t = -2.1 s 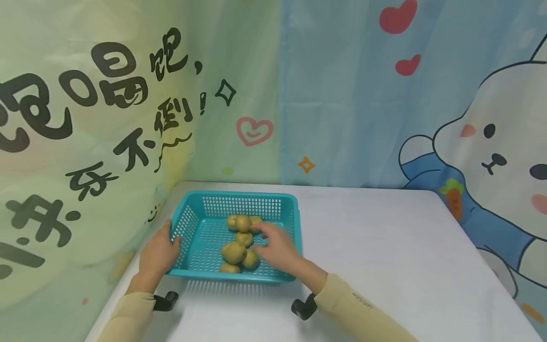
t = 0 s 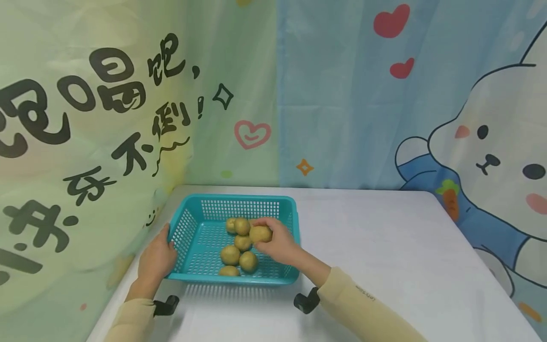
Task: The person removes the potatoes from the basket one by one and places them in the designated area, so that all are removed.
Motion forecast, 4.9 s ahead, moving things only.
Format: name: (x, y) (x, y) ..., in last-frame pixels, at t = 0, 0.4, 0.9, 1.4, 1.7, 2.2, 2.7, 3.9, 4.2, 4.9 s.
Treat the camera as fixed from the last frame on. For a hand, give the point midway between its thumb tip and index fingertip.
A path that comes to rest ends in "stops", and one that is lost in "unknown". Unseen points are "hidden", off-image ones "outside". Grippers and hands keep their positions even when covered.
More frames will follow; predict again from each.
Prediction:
yellow potato: (260, 234) (279, 232) (303, 224) (318, 229) (323, 233) (318, 235) stops
right hand: (262, 233) (281, 231) (304, 220) (321, 226) (325, 229) (321, 231) (318, 229) (326, 220) (309, 216) (276, 209)

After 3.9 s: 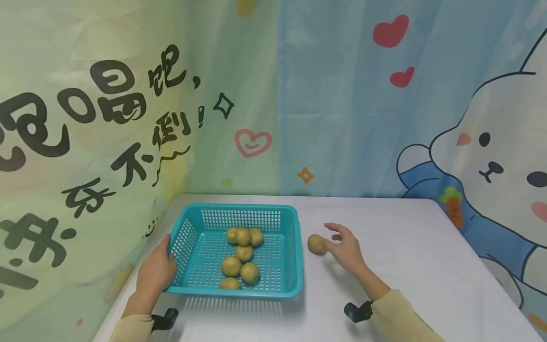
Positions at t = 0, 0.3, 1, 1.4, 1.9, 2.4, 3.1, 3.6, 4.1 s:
yellow potato: (244, 237) (244, 237) (244, 237) (244, 237) (244, 237) (243, 236) (242, 236) (246, 228) (258, 217)
right hand: (328, 230) (311, 226) (278, 219) (267, 216) (257, 224) (249, 234) (247, 234) (250, 227) (260, 216)

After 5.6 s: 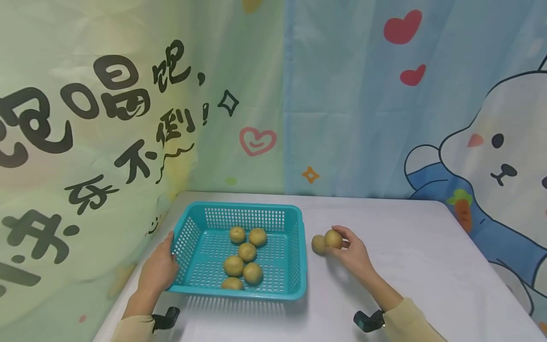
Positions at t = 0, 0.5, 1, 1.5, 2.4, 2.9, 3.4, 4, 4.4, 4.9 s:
yellow potato: (333, 239) (348, 247) (351, 248) (348, 249) (347, 249) (340, 244) stops
right hand: (335, 236) (349, 243) (352, 244) (349, 244) (356, 245) (361, 240) (315, 233) (277, 210) (269, 207) (266, 212)

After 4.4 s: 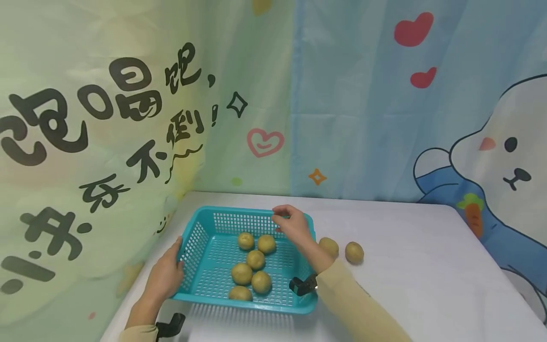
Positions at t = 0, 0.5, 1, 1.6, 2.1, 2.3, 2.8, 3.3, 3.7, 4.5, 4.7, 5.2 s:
yellow potato: (267, 244) (267, 244) (266, 245) (269, 247) (269, 248) (269, 249) (270, 248) (268, 239) (273, 239) (301, 237) (308, 236) (342, 237)
right hand: (279, 213) (276, 218) (268, 239) (273, 243) (272, 246) (273, 249) (274, 246) (271, 238) (275, 238) (304, 234) (311, 233) (344, 234)

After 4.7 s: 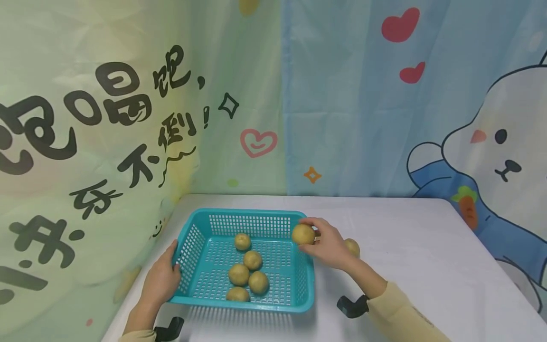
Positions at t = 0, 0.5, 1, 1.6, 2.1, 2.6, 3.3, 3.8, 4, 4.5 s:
yellow potato: (303, 235) (338, 235) (362, 246) (373, 250) stops
right hand: (306, 232) (340, 231) (364, 241) (375, 244) (379, 246) (379, 246) (356, 226) (310, 234) (298, 241) (268, 255)

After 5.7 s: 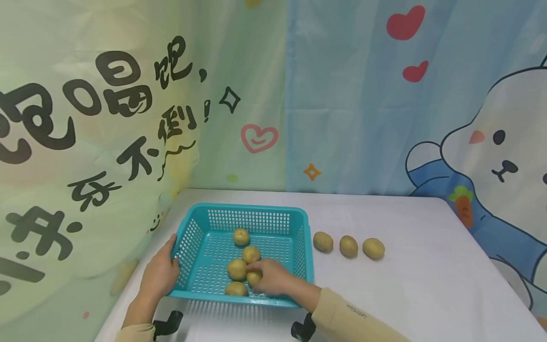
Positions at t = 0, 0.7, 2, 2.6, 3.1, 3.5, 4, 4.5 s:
yellow potato: (255, 277) (256, 281) (278, 255) (303, 254) (321, 255) (324, 266) stops
right hand: (257, 278) (260, 279) (281, 252) (305, 249) (323, 250) (327, 260) stops

